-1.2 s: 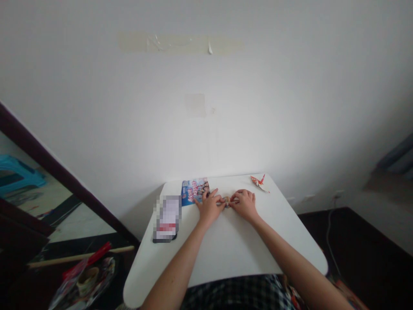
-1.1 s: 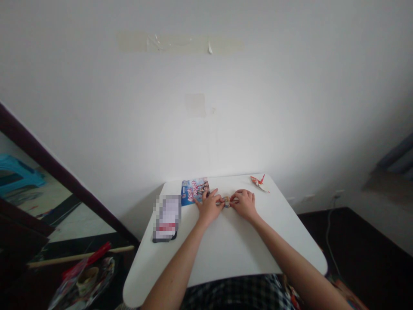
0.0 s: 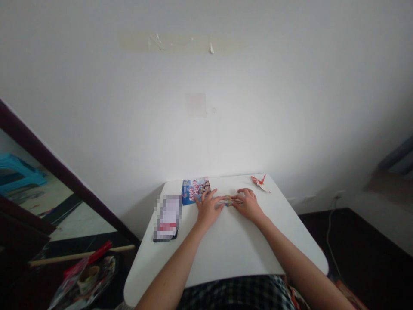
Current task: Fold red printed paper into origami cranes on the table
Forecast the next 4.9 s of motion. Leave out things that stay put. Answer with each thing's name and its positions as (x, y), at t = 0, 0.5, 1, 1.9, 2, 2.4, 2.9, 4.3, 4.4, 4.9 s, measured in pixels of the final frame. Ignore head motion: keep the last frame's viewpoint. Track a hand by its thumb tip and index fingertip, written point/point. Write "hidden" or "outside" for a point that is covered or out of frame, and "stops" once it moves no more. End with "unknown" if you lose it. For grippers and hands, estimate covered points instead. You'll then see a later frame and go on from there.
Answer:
left hand: (223, 205)/(225, 199) (224, 206)/(226, 200) (229, 212)/(226, 200) (224, 207)/(224, 200) (223, 206)/(224, 200) (224, 207)/(223, 201) (225, 205)/(224, 200) stops

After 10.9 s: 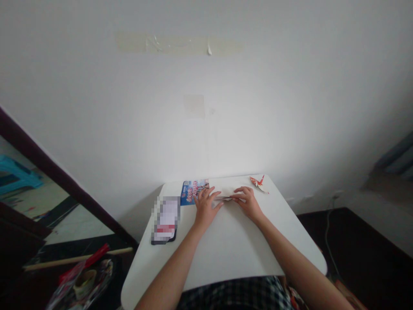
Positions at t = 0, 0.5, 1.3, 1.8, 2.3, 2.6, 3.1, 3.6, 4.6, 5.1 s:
left hand: (220, 204)/(220, 194) (223, 208)/(224, 201) stops
right hand: (233, 198)/(230, 197) (233, 202)/(229, 200) (231, 206)/(226, 203) (229, 205)/(226, 204) (229, 201)/(229, 203) stops

